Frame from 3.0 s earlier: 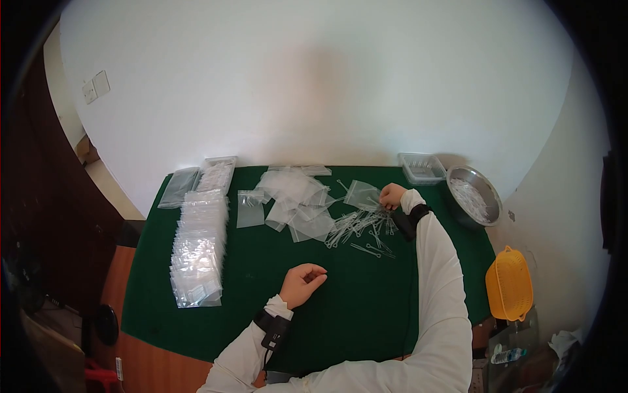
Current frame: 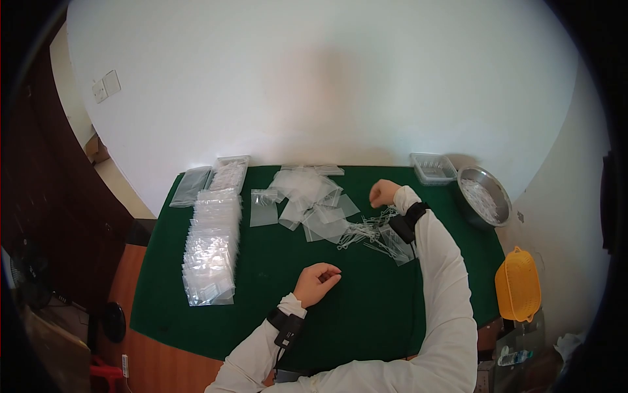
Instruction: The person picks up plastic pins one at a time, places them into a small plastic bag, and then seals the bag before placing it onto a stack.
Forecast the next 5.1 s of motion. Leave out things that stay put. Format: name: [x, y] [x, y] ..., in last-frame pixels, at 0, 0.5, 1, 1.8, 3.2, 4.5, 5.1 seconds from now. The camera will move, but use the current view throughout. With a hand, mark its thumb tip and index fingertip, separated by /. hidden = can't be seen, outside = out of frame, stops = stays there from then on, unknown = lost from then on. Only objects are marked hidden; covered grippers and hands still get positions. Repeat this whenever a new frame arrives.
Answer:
right hand: [374, 207]/[373, 203] [327, 190]/[335, 185] [309, 201]/[324, 191] [364, 200]/[370, 202] [359, 202]/[365, 195] [375, 209]/[377, 203] [326, 216]/[332, 212]

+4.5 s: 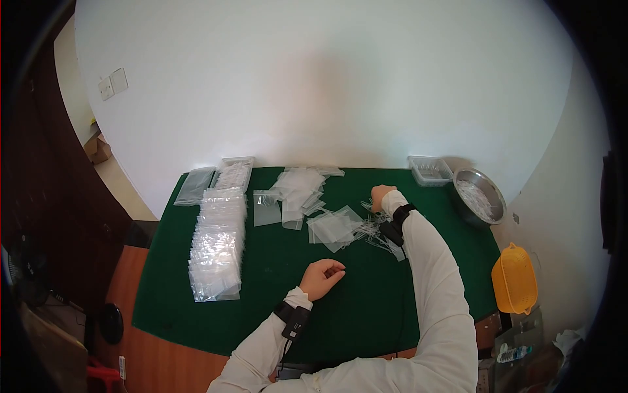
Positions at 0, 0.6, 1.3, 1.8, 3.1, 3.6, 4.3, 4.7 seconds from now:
small clear plastic bag: [396, 250] hidden hidden hidden [396, 236] [347, 199] [327, 199] [327, 199]
bunch of clear plastic bags: [335, 227] [335, 227] [335, 227] [330, 243] [315, 194] hidden hidden hidden
right hand: [375, 208]/[377, 202] [329, 215]/[334, 211] [359, 215]/[354, 204] [331, 236]/[324, 225] [402, 224]/[401, 215] [359, 187]/[357, 188] [368, 221]/[369, 220] [376, 234]/[377, 232]

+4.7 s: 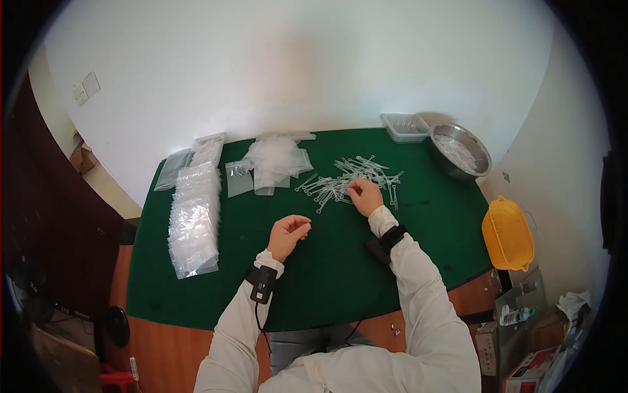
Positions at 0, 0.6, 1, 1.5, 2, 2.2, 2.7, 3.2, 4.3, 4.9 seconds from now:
clear plastic pin: hidden hidden hidden hidden hidden hidden hidden hidden [337, 203] [310, 217]
left hand: [309, 227]/[310, 223] [311, 235]/[310, 233] [307, 231]/[305, 229] [296, 224]/[296, 222] [296, 224]/[296, 222] [296, 224]/[296, 222] [290, 218]/[296, 212] [291, 218]/[294, 211] [291, 218]/[296, 215] [292, 220]/[296, 217]
right hand: [349, 191]/[350, 189] [339, 206]/[335, 194] [338, 205]/[332, 200] [345, 200]/[341, 197] [342, 200]/[341, 199] [340, 197]/[341, 196] [302, 227]/[302, 229] [300, 228]/[301, 232] [340, 199]/[340, 196] [318, 206]/[313, 198]

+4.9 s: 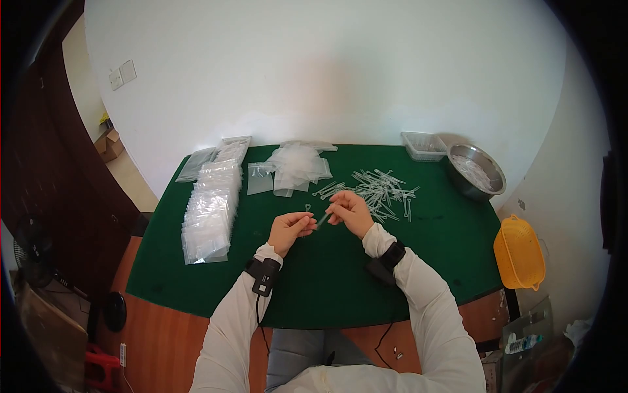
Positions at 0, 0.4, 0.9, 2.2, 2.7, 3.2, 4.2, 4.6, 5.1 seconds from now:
bunch of clear plastic pins: [307, 216] [305, 215] [305, 213] [316, 224] [306, 217] [304, 216] [305, 215] [321, 230] [318, 227]
clear plastic pin: hidden hidden hidden [353, 212] [347, 211] [313, 206] hidden hidden hidden
left hand: [307, 218]/[311, 216] [308, 217]/[312, 214] [304, 213]/[308, 211] [317, 229]/[320, 224] [307, 218]/[311, 216] [303, 215]/[310, 214] [307, 216]/[312, 214] [321, 233]/[324, 230] [320, 232]/[323, 229]
right hand: [333, 207]/[330, 199] [327, 212]/[327, 213] [320, 222]/[321, 226] [355, 216]/[362, 213] [348, 212]/[354, 213] [322, 221]/[320, 221] [331, 209]/[333, 213] [368, 195]/[363, 194] [370, 200]/[368, 199]

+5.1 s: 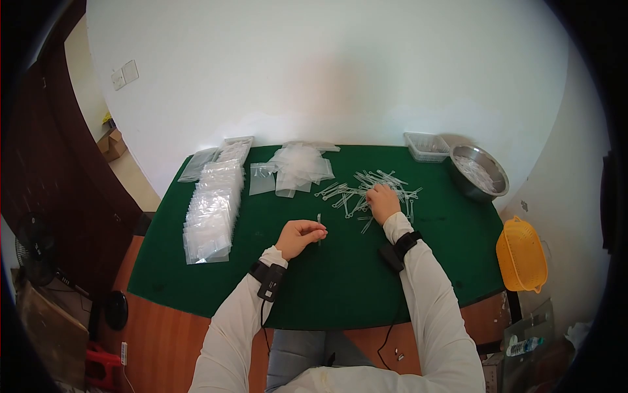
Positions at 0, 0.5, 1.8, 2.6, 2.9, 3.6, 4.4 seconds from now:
bunch of clear plastic pins: [320, 228] [317, 224] [309, 215] [324, 230] [317, 224] [314, 220] [308, 216]
clear plastic pin: hidden hidden hidden hidden hidden [347, 204] [318, 217]
left hand: [321, 233]/[324, 230] [317, 228]/[321, 225] [313, 220]/[316, 214] [323, 236]/[326, 232] [319, 230]/[321, 227] [314, 224]/[317, 220] [309, 218]/[313, 215]
right hand: [372, 201]/[370, 200] [371, 200]/[372, 198] [318, 221]/[321, 226] [360, 207]/[356, 201] [364, 206]/[362, 204] [351, 200]/[351, 198] [322, 223]/[318, 219]

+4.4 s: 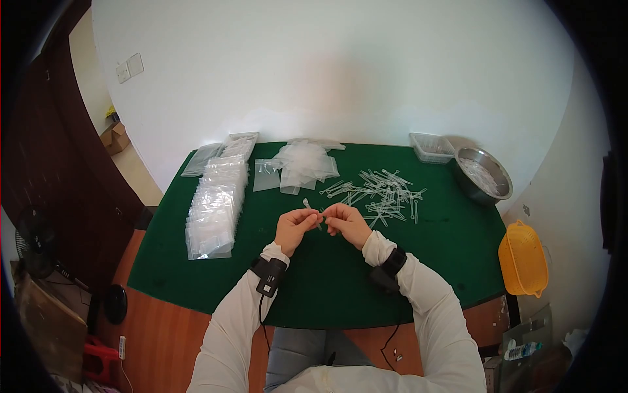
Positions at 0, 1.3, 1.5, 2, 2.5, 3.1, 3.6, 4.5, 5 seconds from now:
bunch of clear plastic pins: [313, 213] [310, 209] [312, 211] [313, 211] [318, 213] [325, 223] [326, 228] [323, 227] [321, 224]
left hand: [314, 215]/[318, 212] [309, 212]/[315, 209] [311, 212]/[317, 210] [312, 214]/[319, 211] [317, 220]/[322, 216] [325, 228]/[328, 223] [327, 233]/[330, 230] [325, 231]/[329, 228] [323, 227]/[327, 225]
right hand: [327, 221]/[323, 217] [328, 217]/[325, 221] [330, 215]/[326, 218] [324, 223]/[324, 224] [324, 229]/[325, 227] [353, 206]/[354, 204] [365, 207]/[361, 203] [372, 205]/[372, 203] [367, 203]/[370, 200]

